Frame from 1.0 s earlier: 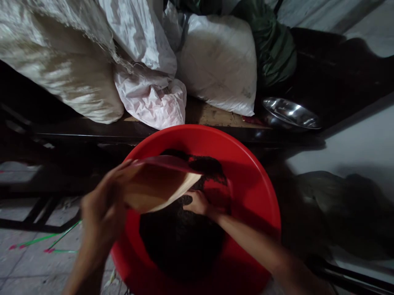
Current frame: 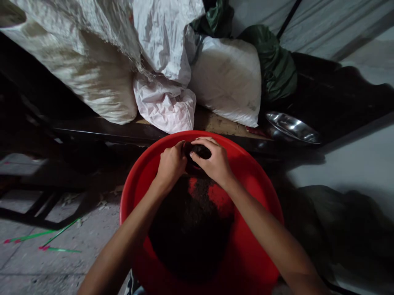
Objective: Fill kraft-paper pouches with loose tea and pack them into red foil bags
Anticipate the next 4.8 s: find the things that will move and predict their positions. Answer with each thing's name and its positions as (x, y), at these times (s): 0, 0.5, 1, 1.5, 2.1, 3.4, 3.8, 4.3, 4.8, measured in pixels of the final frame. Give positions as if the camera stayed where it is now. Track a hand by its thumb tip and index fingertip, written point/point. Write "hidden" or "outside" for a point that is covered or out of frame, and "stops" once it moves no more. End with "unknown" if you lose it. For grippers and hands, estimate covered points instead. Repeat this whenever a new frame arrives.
red pouch with kraft-paper lining: (192, 162) (175, 164) (176, 195) (188, 210) (194, 172) (145, 173) (174, 175) (179, 179) (175, 173)
left hand: (182, 150)/(187, 143) (155, 155)/(156, 150) (144, 179)/(148, 168) (149, 188)/(157, 171) (188, 155)/(194, 149) (123, 166)/(117, 152) (154, 165)/(156, 153) (170, 166)/(176, 155) (153, 163)/(160, 154)
right hand: (193, 152)/(191, 144) (213, 165)/(211, 165) (169, 174)/(170, 165) (197, 194)/(195, 193) (217, 137)/(217, 134) (182, 227)/(176, 209) (205, 234)/(197, 221) (194, 178)/(189, 163) (215, 192)/(213, 185)

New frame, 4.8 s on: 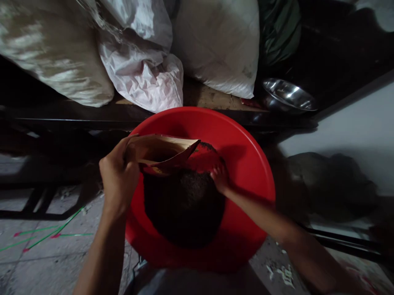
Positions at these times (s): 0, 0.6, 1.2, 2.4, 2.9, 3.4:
red pouch with kraft-paper lining: (163, 155) (163, 158) (176, 163) hidden hidden hidden
left hand: (134, 147)/(141, 136) (138, 152)/(143, 140) (152, 151)/(158, 144) unknown
right hand: (210, 169)/(208, 162) (176, 212)/(171, 191) (227, 132)/(224, 118) (190, 143)/(190, 139) (158, 178)/(154, 164) (206, 164)/(203, 157)

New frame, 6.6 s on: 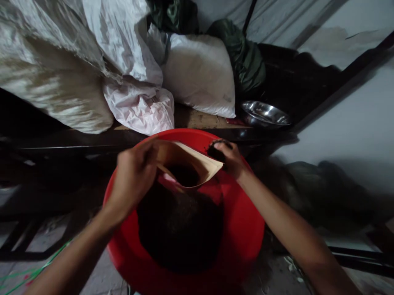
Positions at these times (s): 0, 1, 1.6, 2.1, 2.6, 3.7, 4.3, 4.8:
red pouch with kraft-paper lining: (185, 168) (178, 166) (176, 169) (172, 173) (175, 168) stops
left hand: (157, 148)/(160, 138) (162, 158)/(166, 151) (158, 164)/(163, 155) (162, 167)/(166, 153) (160, 166)/(165, 153) (159, 166)/(164, 154) (159, 165)/(164, 154) (158, 164)/(161, 154)
right hand: (214, 145)/(210, 147) (192, 187)/(192, 184) (184, 234)/(178, 216) (172, 161)/(170, 148) (205, 174)/(203, 169) (179, 229)/(172, 217) (168, 149)/(169, 137) (193, 194)/(193, 190)

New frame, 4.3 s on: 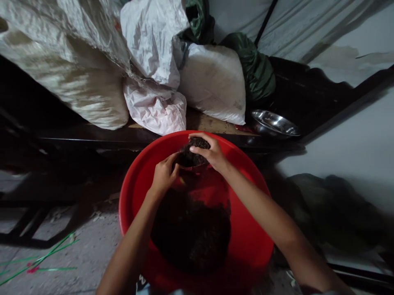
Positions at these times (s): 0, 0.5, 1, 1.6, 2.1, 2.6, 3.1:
right hand: (190, 148)/(190, 137) (203, 196)/(202, 191) (189, 255)/(175, 225) (198, 208)/(189, 195) (185, 162)/(177, 154) unknown

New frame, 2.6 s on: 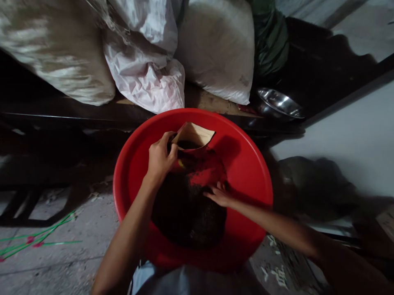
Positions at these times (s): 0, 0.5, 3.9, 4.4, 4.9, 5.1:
left hand: (174, 144)/(178, 135) (177, 146)/(181, 136) (178, 182)/(174, 183) (170, 178)/(169, 181) (152, 134)/(152, 133) (176, 102)/(175, 109)

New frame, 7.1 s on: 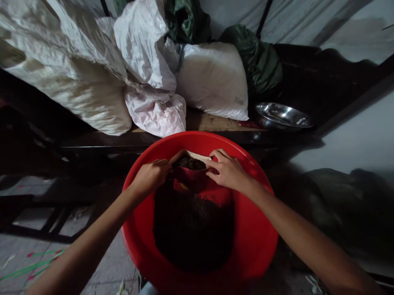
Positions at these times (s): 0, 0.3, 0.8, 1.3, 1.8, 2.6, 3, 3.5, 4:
red pouch with kraft-paper lining: (189, 174) (197, 182) (201, 195) (194, 194) (197, 190) (195, 201) (195, 198) (201, 191) (197, 197)
left hand: (167, 168)/(170, 170) (180, 176)/(180, 177) (187, 185)/(196, 180) (179, 187)/(184, 186) (181, 176)/(183, 180) (178, 184)/(182, 188) (174, 181)/(177, 188) (171, 182)/(177, 184) (181, 182)/(184, 185)
right hand: (209, 167)/(210, 166) (215, 179)/(215, 178) (215, 190)/(209, 181) (203, 190)/(204, 183) (205, 181)/(207, 176) (190, 184)/(188, 184) (185, 180)/(184, 182) (232, 184)/(234, 189) (197, 182)/(194, 185)

